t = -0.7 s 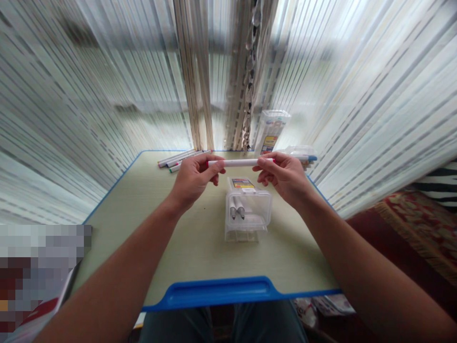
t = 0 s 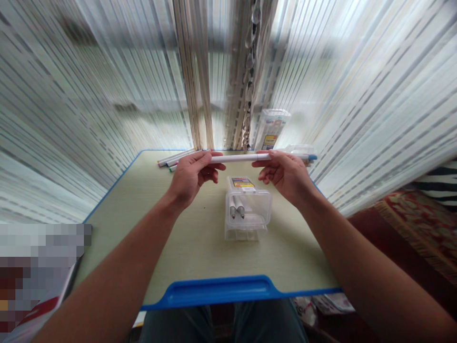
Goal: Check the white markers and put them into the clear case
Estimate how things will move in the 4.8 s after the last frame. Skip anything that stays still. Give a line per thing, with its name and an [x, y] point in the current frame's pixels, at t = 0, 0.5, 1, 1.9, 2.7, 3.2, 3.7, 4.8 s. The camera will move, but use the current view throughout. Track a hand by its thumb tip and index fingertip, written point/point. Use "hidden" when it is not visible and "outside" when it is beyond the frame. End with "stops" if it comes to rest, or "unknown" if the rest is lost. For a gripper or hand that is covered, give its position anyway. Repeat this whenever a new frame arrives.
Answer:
left hand: [216, 156]/[223, 157] [217, 156]/[223, 156] [231, 166]/[226, 166] [214, 153]/[222, 156] [230, 166]/[224, 165] [227, 163]/[223, 162] [220, 155]/[223, 157] [227, 161]/[224, 163]
right hand: [267, 152]/[258, 155] [267, 150]/[259, 154] [254, 163]/[257, 163] [267, 153]/[258, 154] [255, 163]/[256, 162] [257, 159]/[257, 160] [264, 153]/[258, 155] [259, 158]/[258, 159]

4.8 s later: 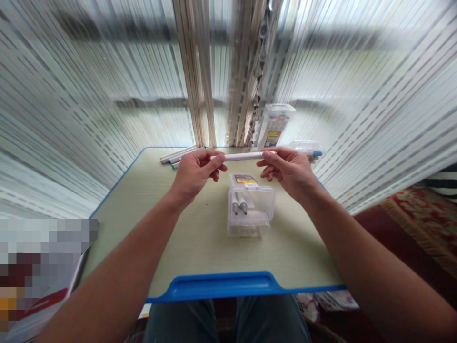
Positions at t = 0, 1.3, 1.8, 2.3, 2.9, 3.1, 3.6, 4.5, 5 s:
white marker with red ends: [243, 156] [244, 156] [244, 158] [243, 157] [240, 153] [237, 154] [239, 151] [263, 137] [269, 142]
left hand: [230, 157]/[227, 159] [221, 150]/[226, 157] [233, 163]/[229, 163] [228, 158]/[226, 158] [217, 147]/[221, 150] [219, 148]/[221, 150] [225, 141]/[225, 143] [278, 130]/[270, 119] [285, 151]/[280, 132]
right hand: [262, 153]/[261, 155] [270, 149]/[260, 152] [261, 155]/[261, 156] [261, 155]/[260, 157] [264, 153]/[257, 153] [260, 156]/[255, 156] [253, 163]/[250, 161] [254, 161]/[250, 158] [259, 158]/[256, 150]

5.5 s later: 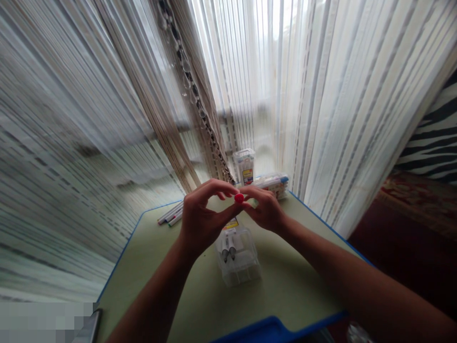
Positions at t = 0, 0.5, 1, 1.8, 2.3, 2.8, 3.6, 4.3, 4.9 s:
white marker with red ends: [239, 199] [237, 197] [233, 194] [235, 196] [229, 193] [219, 199] [229, 204] [219, 210] [196, 221]
left hand: [246, 208]/[239, 196] [243, 207]/[237, 193] [239, 203]/[232, 187] [241, 206]/[236, 190] [232, 199]/[223, 186] [203, 204]/[195, 196] [214, 221]/[217, 213] [217, 221]/[213, 220] [207, 216]/[197, 225]
right hand: [238, 202]/[234, 197] [237, 202]/[233, 197] [237, 202]/[234, 196] [237, 201]/[234, 196] [237, 201]/[233, 197] [238, 202]/[233, 197] [235, 208]/[235, 198] [222, 214]/[216, 206] [189, 236]/[174, 229]

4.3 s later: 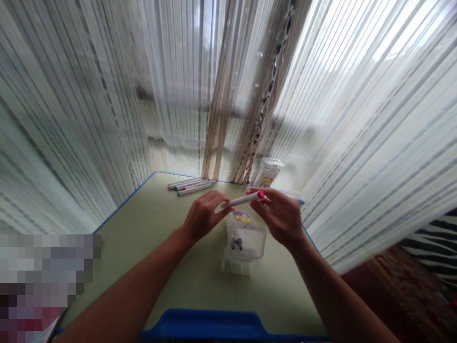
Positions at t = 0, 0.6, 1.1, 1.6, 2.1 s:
white marker with red ends: [243, 199] [223, 199] [226, 209] [230, 197] [240, 186]
left hand: [233, 208]/[229, 205] [227, 200]/[215, 203] [226, 202]/[218, 204] [233, 204]/[224, 203] [230, 202]/[229, 195]
right hand: [250, 204]/[249, 194] [223, 208]/[215, 196] [225, 219]/[218, 206] [230, 202]/[227, 188] [252, 177]/[252, 166]

